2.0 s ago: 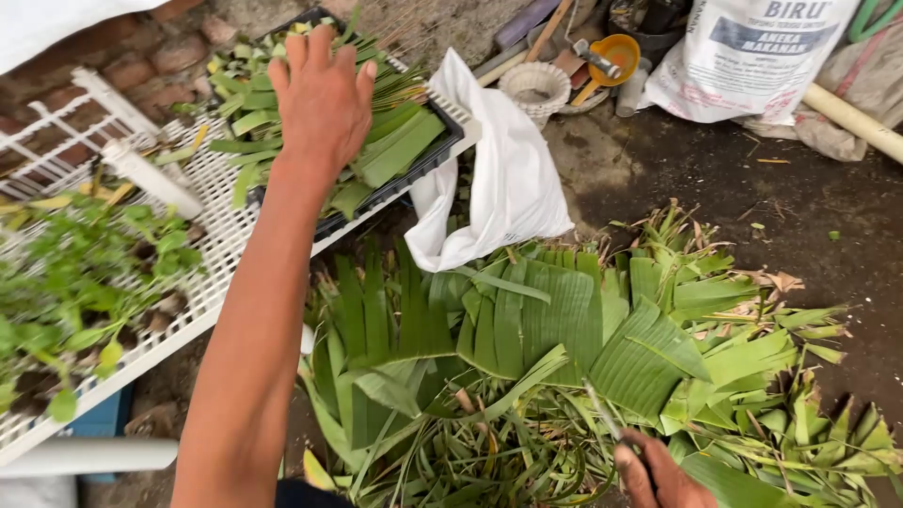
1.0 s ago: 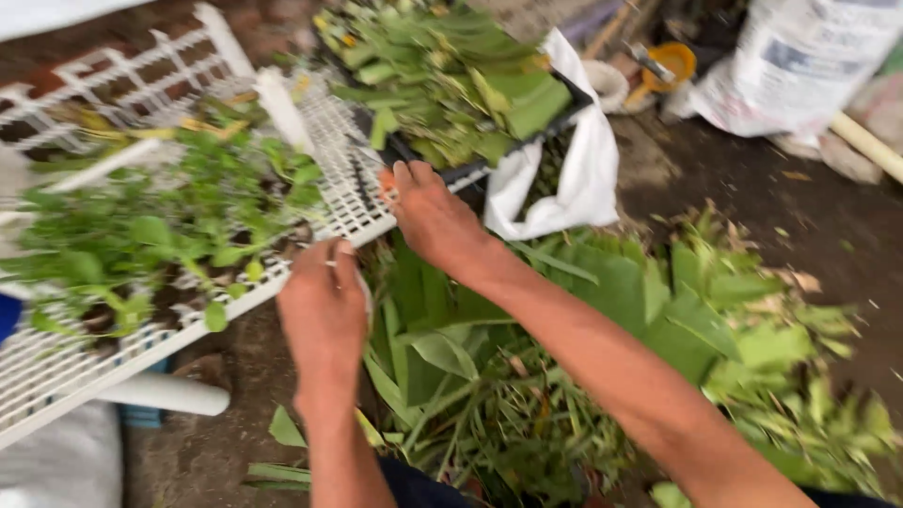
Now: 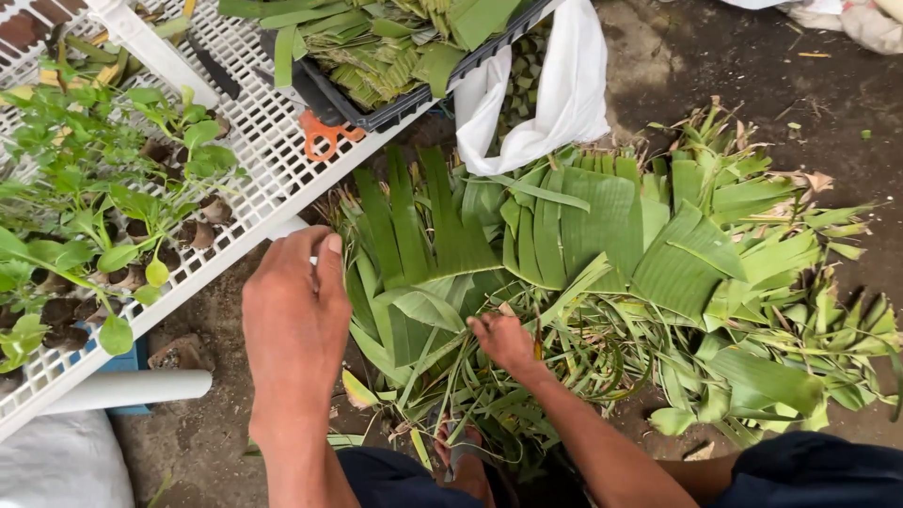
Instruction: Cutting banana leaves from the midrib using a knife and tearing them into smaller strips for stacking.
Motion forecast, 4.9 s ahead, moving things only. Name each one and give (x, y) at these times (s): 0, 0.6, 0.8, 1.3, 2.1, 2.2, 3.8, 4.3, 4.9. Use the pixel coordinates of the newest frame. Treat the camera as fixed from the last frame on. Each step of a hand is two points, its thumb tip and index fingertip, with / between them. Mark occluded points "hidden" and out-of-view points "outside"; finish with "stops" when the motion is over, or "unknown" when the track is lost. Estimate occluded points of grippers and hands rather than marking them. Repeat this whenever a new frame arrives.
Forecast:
long split banana leaf half: (420, 261) (429, 273) (436, 286) (426, 327) (431, 293) (436, 293) (547, 158) (616, 193) (703, 226)
left hand: (323, 239)/(326, 233) (353, 250)/(344, 240) (397, 280)/(369, 321) (356, 300)/(382, 287) (360, 249)/(383, 253) (381, 259)/(398, 261) (615, 365)/(567, 353) (633, 299)/(589, 272) (518, 356)/(506, 337)
right hand: (470, 324)/(487, 338) (464, 360)/(464, 351) (448, 320)/(453, 326) (409, 463)/(394, 400) (583, 261)/(552, 282) (590, 252)/(549, 276) unknown

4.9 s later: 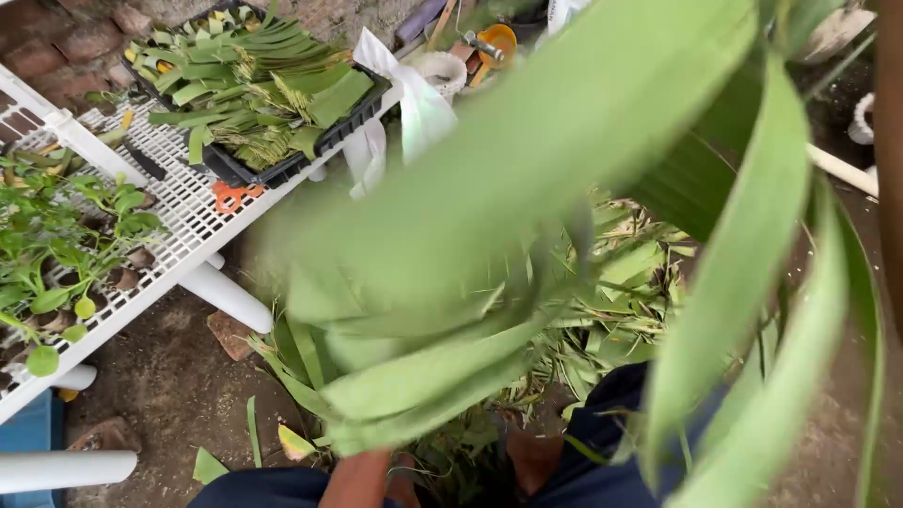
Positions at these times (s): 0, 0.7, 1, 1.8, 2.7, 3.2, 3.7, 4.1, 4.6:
long split banana leaf half: (522, 226) (499, 295) (447, 305) (431, 347) (466, 230) (414, 302) (421, 301) (428, 295) (435, 280)
left hand: (403, 348)/(394, 337) (257, 356)/(257, 341) (198, 364)/(196, 348) (129, 394)/(143, 381) (190, 322)/(203, 283) (118, 424)/(111, 404) unknown
right hand: (745, 11)/(728, 45) (791, 128)/(783, 144) (720, 194)/(717, 201) (773, 222)/(754, 224) (737, 163)/(730, 161) (512, 378)/(531, 393) (543, 328)/(539, 334) (495, 290)/(491, 283) (552, 313)/(547, 315)

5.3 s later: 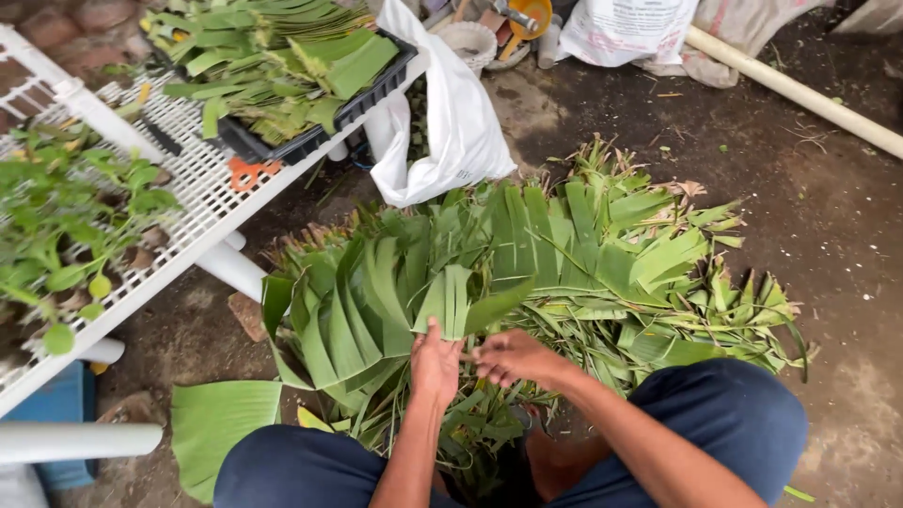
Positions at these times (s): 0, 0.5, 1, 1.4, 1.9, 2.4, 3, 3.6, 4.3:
long split banana leaf half: (370, 322) (364, 346) (365, 342) (365, 340) (372, 335) stops
left hand: (430, 318)/(441, 319) (418, 349)/(436, 341) (432, 359)/(446, 355) (448, 359)/(441, 345) (465, 349)/(457, 330) (458, 344)/(450, 325) (465, 342)/(456, 323) (464, 363)/(459, 343) (452, 356)/(439, 355)
right hand: (476, 350)/(476, 357) (468, 338)/(464, 361) (485, 354)/(478, 341) (494, 340)/(483, 323) (499, 346)/(498, 345) (560, 298)/(555, 301) (539, 318)/(526, 310) (525, 341)/(552, 336) (556, 330)/(570, 309)

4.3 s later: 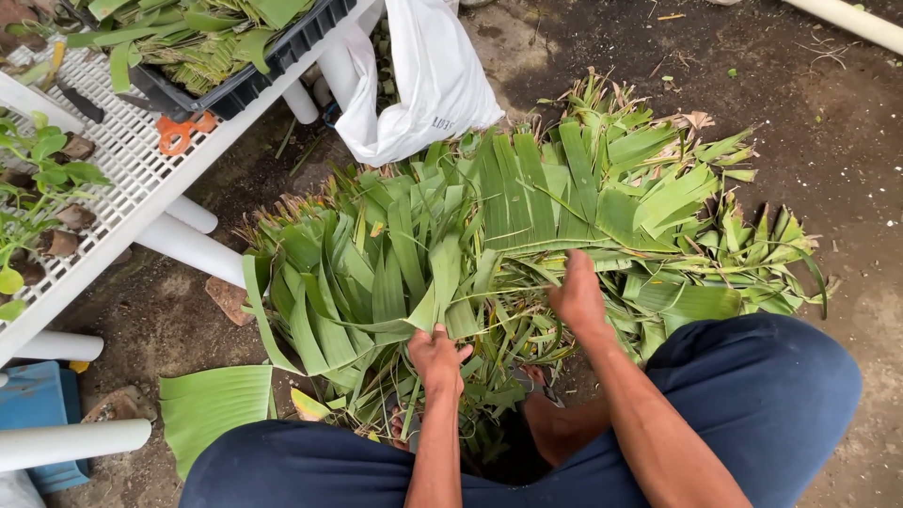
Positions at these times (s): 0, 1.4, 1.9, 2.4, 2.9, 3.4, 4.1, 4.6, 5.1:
long split banana leaf half: (356, 303) (367, 295) (351, 284) (353, 298) (342, 310) (344, 311) (348, 303) (358, 296) (345, 302)
left hand: (434, 322)/(421, 321) (424, 336)/(429, 326) (383, 303)/(385, 282) (435, 307)/(426, 281) (444, 318)/(439, 300) (433, 312)/(439, 304) (374, 322)/(390, 314) (358, 323)/(371, 317) (360, 323)/(372, 317)
right hand: (549, 286)/(564, 262) (501, 287)/(491, 287) (506, 263)/(507, 263) (487, 284)/(487, 269) (477, 306)/(473, 274) (483, 299)/(478, 282) (469, 272)/(476, 275) (447, 303)/(431, 287) (438, 301)/(420, 294)

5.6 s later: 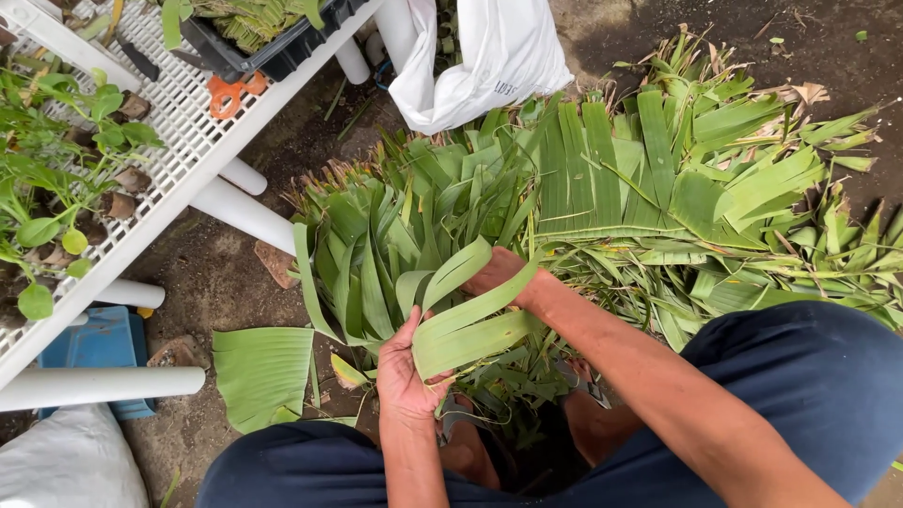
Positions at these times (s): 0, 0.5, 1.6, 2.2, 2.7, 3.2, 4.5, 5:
long split banana leaf half: (384, 289) (386, 294) (380, 286) (405, 285) (383, 297) (361, 306) (432, 251) (431, 216)
left hand: (411, 314)/(427, 315) (393, 317)/(410, 320) (352, 296)/(370, 285) (356, 326)/(372, 321) (299, 335)/(310, 312) (392, 286)/(414, 266) (382, 329)/(370, 293) (371, 304)/(358, 292)
right hand: (470, 286)/(468, 277) (522, 242)/(531, 245) (586, 276)/(588, 258) (618, 233)/(614, 227) (766, 123)/(751, 133) (862, 175)/(879, 200) unknown

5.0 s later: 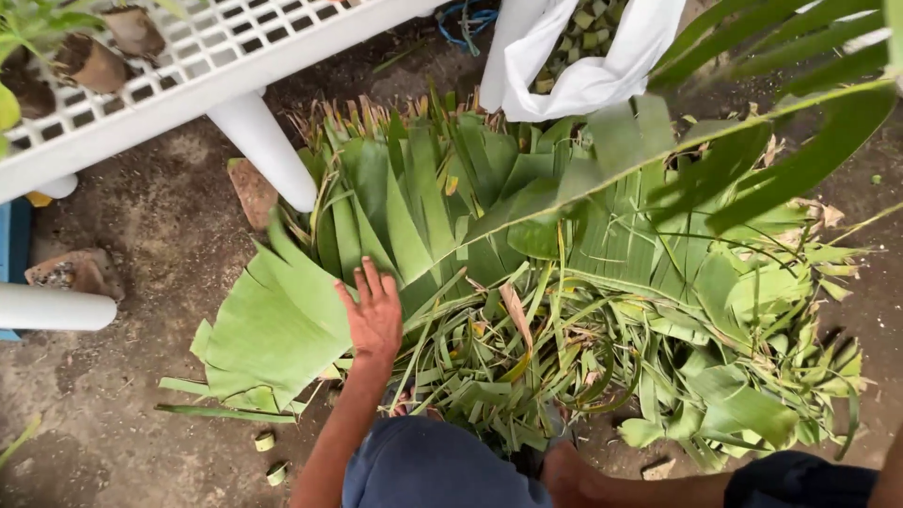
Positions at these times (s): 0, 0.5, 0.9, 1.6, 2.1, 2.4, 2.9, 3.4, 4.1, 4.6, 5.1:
long split banana leaf half: (494, 226) (503, 230) (422, 317) (437, 342) (465, 347) (475, 362) (471, 364) (474, 362) stops
left hand: (390, 297)/(380, 278) (222, 276)/(240, 229) (200, 366)/(192, 338) (566, 334)/(549, 320) (551, 352)/(552, 349) (579, 372)/(574, 378) (587, 374)/(573, 381) (579, 369)/(558, 381) (617, 383)/(607, 395) (606, 366)/(621, 353) (602, 370)/(609, 358)

